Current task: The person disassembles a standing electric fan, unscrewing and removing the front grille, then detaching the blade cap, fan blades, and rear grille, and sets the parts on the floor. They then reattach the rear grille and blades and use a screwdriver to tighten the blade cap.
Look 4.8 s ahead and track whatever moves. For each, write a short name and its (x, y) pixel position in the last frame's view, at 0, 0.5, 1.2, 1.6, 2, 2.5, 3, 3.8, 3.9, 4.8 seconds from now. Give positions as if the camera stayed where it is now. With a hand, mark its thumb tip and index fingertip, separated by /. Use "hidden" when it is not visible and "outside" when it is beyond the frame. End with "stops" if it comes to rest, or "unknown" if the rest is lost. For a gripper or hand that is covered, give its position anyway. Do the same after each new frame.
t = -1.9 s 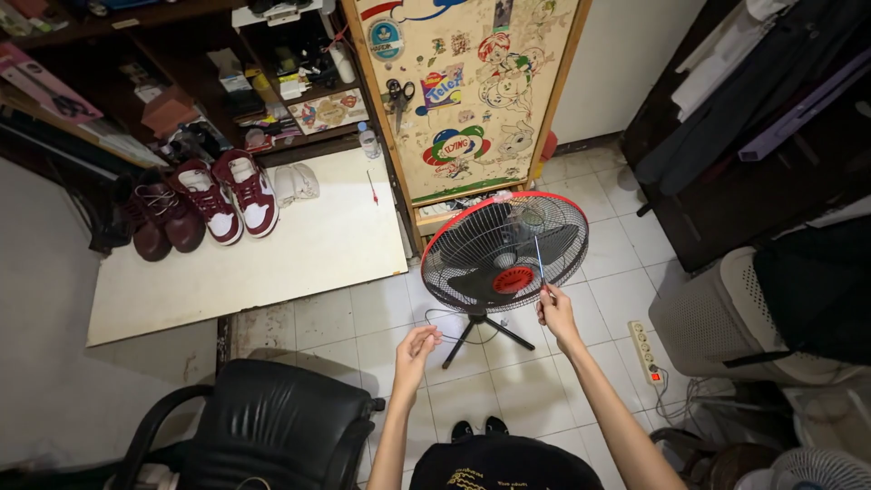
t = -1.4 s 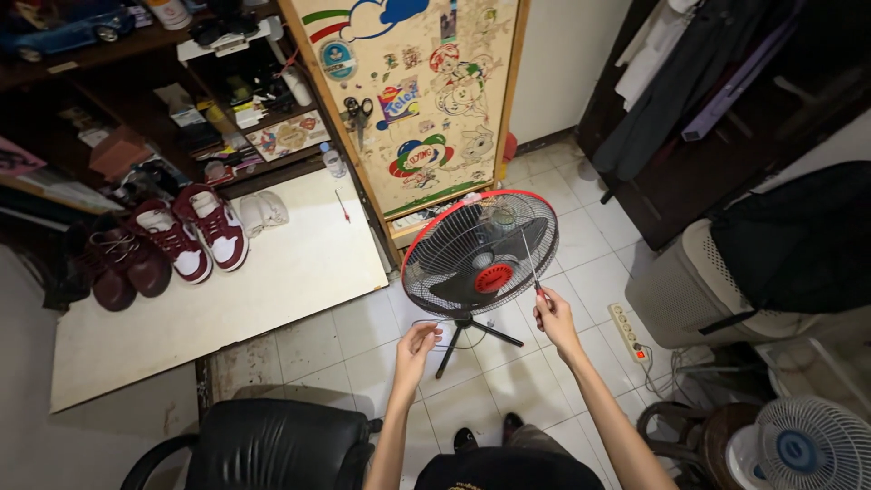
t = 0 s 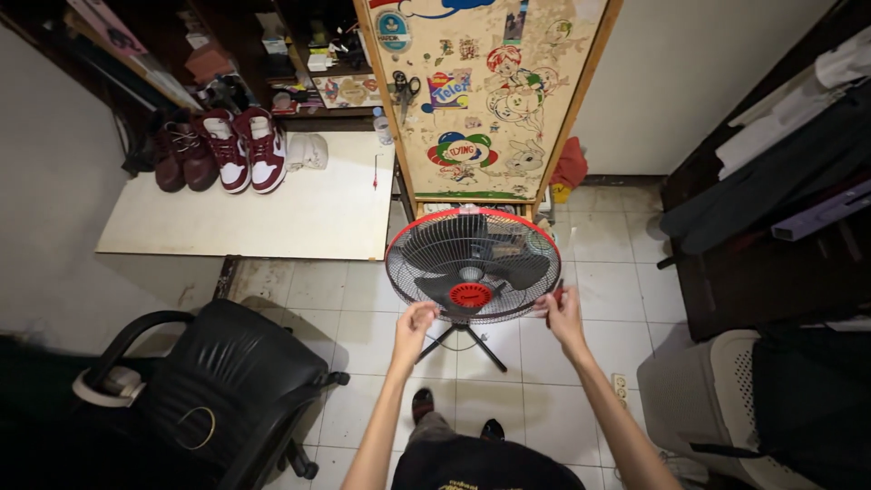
red-handled long screwdriver: (559, 282) (524, 212) (515, 226) (517, 228) (521, 231) (518, 216) (515, 203) (506, 195) stops
black front fan grille with red badge: (472, 271) (424, 233) (449, 260) (460, 274) (469, 283) (465, 270) stops
red fan rim ring: (474, 260) (427, 220) (450, 249) (463, 262) (468, 271) (465, 259) stops
black standing fan: (471, 272) (426, 236) (447, 263) (458, 276) (468, 283) (463, 273) stops
left hand: (432, 311)/(435, 303) (411, 240)/(382, 192) (413, 259)/(390, 211) (412, 266)/(388, 212) (436, 242)/(420, 214) (460, 212)/(457, 203) (456, 197)/(455, 193) (454, 195)/(450, 191) stops
right hand: (546, 287)/(548, 286) (489, 235)/(520, 212) (481, 245)/(516, 207) (488, 254)/(520, 219) (525, 241)/(532, 221) (542, 220)/(537, 214) (535, 201)/(528, 201) (522, 187)/(516, 198) stops

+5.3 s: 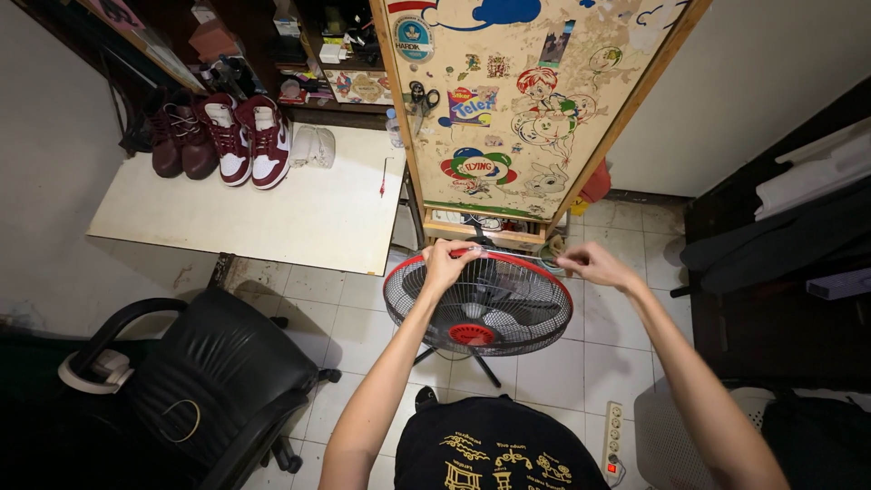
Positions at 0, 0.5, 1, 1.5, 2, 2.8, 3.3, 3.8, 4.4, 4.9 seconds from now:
right hand: (558, 261)/(560, 273) (556, 261)/(555, 257) (558, 258)/(559, 264) (551, 259)/(559, 259) (553, 258)/(553, 244) (573, 248)/(563, 265) (567, 250)/(565, 259) (573, 242)/(569, 267) (569, 253)/(566, 261) (570, 254)/(569, 249)

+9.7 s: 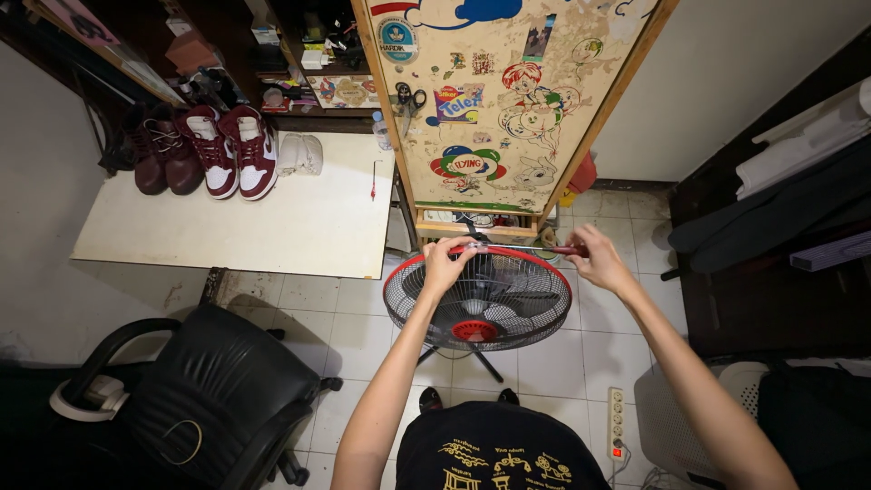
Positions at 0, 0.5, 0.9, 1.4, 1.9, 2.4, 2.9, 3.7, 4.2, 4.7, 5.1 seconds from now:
right hand: (567, 257)/(567, 247) (567, 261)/(558, 247) (559, 251)/(555, 245) (558, 259)/(552, 251) (554, 252)/(556, 247) (550, 255)/(553, 245) (543, 269)/(546, 258) (545, 258)/(550, 254) (546, 255)/(553, 250) (538, 264)/(550, 258) (535, 268)/(551, 262)

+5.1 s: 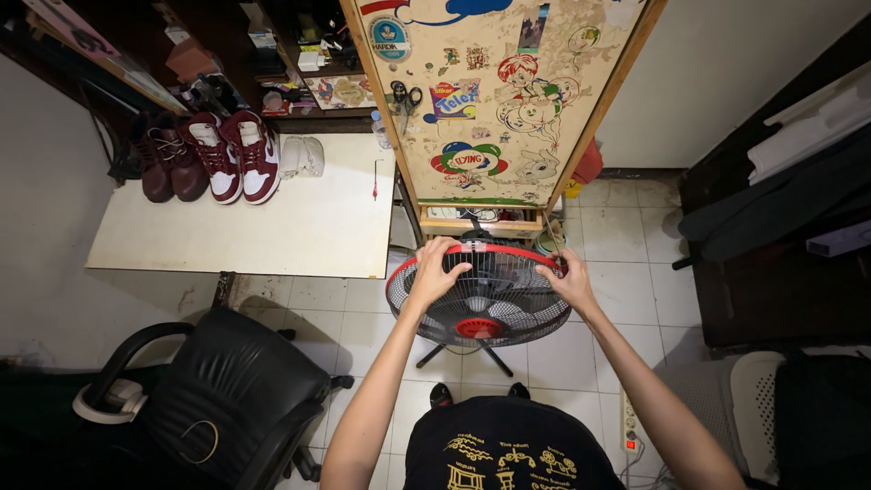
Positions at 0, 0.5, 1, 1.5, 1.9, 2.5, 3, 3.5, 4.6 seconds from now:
red-handled long screwdriver: (557, 245) (562, 245) (557, 250) (528, 261) (527, 257) (532, 258) (535, 266) (536, 289) (600, 400)
black front fan grille with red badge: (479, 299) (479, 299) (479, 299) (481, 300) (483, 299) (484, 303) (485, 304) (486, 319) (564, 411)
red fan rim ring: (479, 287) (479, 289) (479, 290) (481, 285) (485, 283) (484, 286) (484, 287) (483, 289) (489, 312)
left hand: (472, 268)/(459, 245) (471, 257)/(460, 249) (468, 257)/(457, 250) (471, 251)/(462, 244) (472, 244)/(465, 237) (479, 246)/(470, 241) (481, 245)/(476, 244) (482, 248)/(470, 240) (490, 265)/(480, 247)
right hand: (534, 266)/(550, 258) (535, 267)/(550, 261) (539, 269)/(551, 265) (515, 273)/(534, 275) (509, 273)/(535, 273) (514, 276)/(537, 276) (514, 283)/(539, 286) (516, 307)/(542, 308) (577, 417)/(607, 424)

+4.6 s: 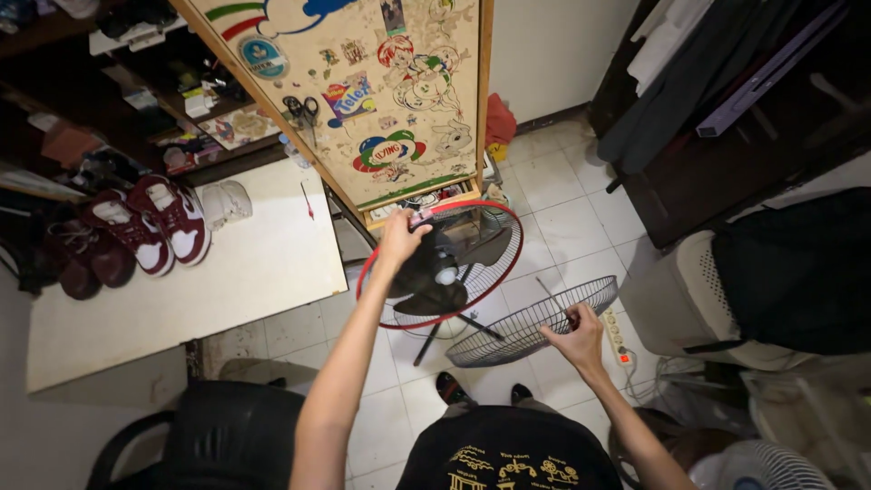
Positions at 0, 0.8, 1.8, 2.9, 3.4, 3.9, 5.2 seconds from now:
red-handled long screwdriver: (557, 304) (557, 296) (548, 296) (569, 299) (581, 332) (567, 399) (578, 341)
black front fan grille with red badge: (532, 325) (540, 319) (526, 311) (553, 319) (565, 347) (551, 412) (579, 346)
red fan rim ring: (440, 265) (448, 271) (438, 270) (472, 329) (467, 365) (431, 436) (529, 355)
left hand: (427, 224)/(413, 213) (421, 226)/(416, 219) (411, 240)/(410, 235) (455, 315)/(444, 315) (467, 373)/(460, 370) (411, 460)/(408, 446) (506, 364)/(501, 362)
right hand: (544, 325)/(569, 320) (548, 317)/(570, 307) (536, 313)/(559, 305) (558, 322)/(580, 310) (571, 356)/(590, 341) (557, 421)/(577, 408) (593, 354)/(582, 334)

